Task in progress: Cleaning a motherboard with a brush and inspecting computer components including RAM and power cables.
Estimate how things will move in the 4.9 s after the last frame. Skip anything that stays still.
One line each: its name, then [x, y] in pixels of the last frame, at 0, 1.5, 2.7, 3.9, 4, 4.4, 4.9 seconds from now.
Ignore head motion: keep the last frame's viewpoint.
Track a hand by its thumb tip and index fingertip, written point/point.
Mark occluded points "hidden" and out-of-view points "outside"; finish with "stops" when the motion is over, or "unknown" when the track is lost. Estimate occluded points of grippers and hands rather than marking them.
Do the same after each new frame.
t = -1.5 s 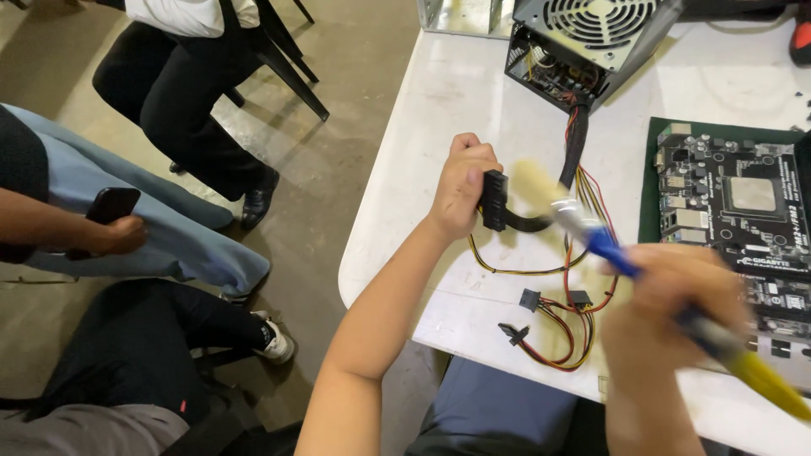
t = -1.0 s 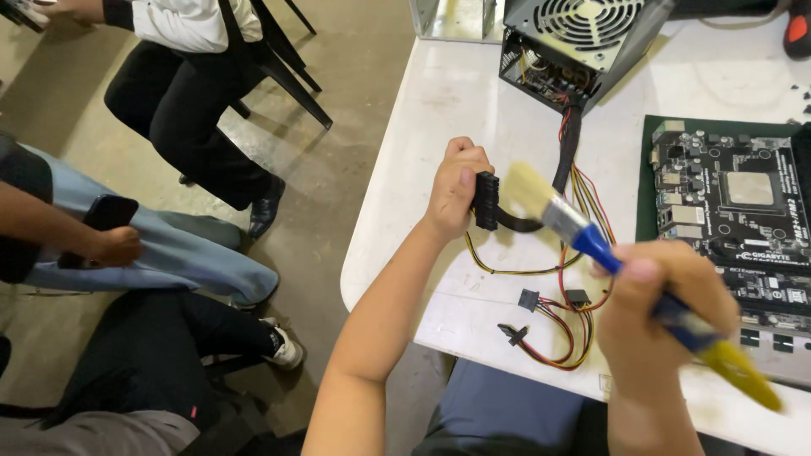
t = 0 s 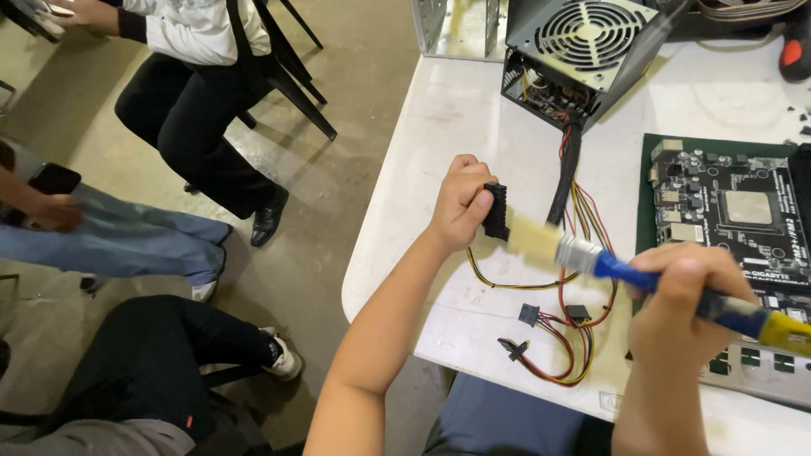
blue and yellow paintbrush: [659, 284] [607, 213] [773, 385] [636, 205] [643, 232] [637, 253] [746, 226]
power supply cable bundle with connectors: [555, 218] [568, 247] [589, 246] [545, 229] [543, 229] [543, 231] [567, 246]
left hand: [488, 191]/[476, 210] [543, 208]/[521, 220] [584, 266]/[541, 202] [483, 235]/[495, 227] [482, 237]/[493, 226] [485, 240]/[493, 223] [608, 359]/[559, 316]
right hand: [689, 256]/[656, 275] [576, 233]/[569, 225] [746, 389]/[745, 348] [624, 216]/[611, 208] [625, 246]/[614, 238] [619, 267]/[611, 261] [735, 231]/[720, 215]

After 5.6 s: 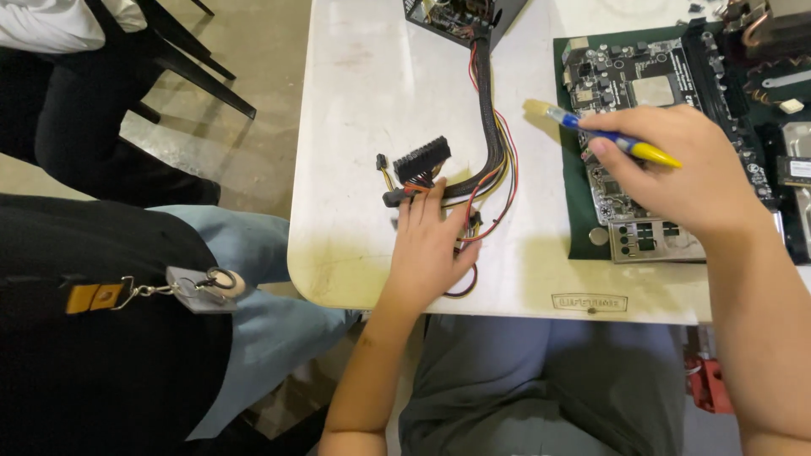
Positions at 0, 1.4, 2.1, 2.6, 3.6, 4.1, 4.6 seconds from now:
blue and yellow paintbrush: [602, 134] [632, 285] [626, 292] [571, 300] [584, 269] [585, 286] [579, 331]
power supply cable bundle with connectors: [492, 171] [467, 174] [474, 178] [474, 177] [476, 180] [472, 186] [465, 186]
left hand: [476, 244]/[468, 205] [403, 275]/[402, 242] [374, 243]/[354, 235] [371, 239]/[364, 232] [388, 249]/[379, 231] [392, 314]/[403, 293] [392, 282]/[400, 265]
right hand: [597, 142]/[584, 128] [663, 298]/[638, 274] [675, 308]/[642, 282] [598, 321]/[573, 292] [596, 281]/[577, 259] [608, 305]/[590, 277] [609, 371]/[588, 329]

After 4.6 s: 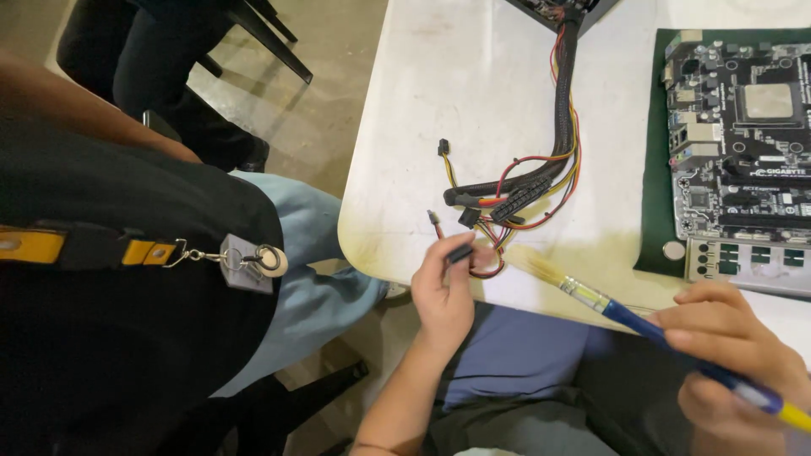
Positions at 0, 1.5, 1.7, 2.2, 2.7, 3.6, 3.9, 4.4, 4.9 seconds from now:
blue and yellow paintbrush: [659, 336] [621, 331] [657, 304] [658, 318] [671, 331] [603, 322] [614, 313] [617, 302] [621, 305]
power supply cable bundle with connectors: [555, 165] [560, 168] [558, 167] [565, 171] [566, 168] [567, 166] stops
left hand: [458, 254]/[468, 238] [463, 265]/[486, 255] [426, 249]/[437, 243] [468, 232]/[458, 229] [468, 230]/[448, 221] [475, 221]/[472, 207] [473, 223]/[474, 216] [475, 224]/[477, 223] [479, 226]/[480, 223]
right hand: [689, 383]/[669, 336] [629, 364]/[604, 325] [663, 321]/[644, 291] [659, 330]/[643, 304] [675, 341]/[654, 317] [600, 332]/[591, 316] [610, 326]/[598, 306] [618, 315]/[605, 298] [622, 320]/[608, 302]

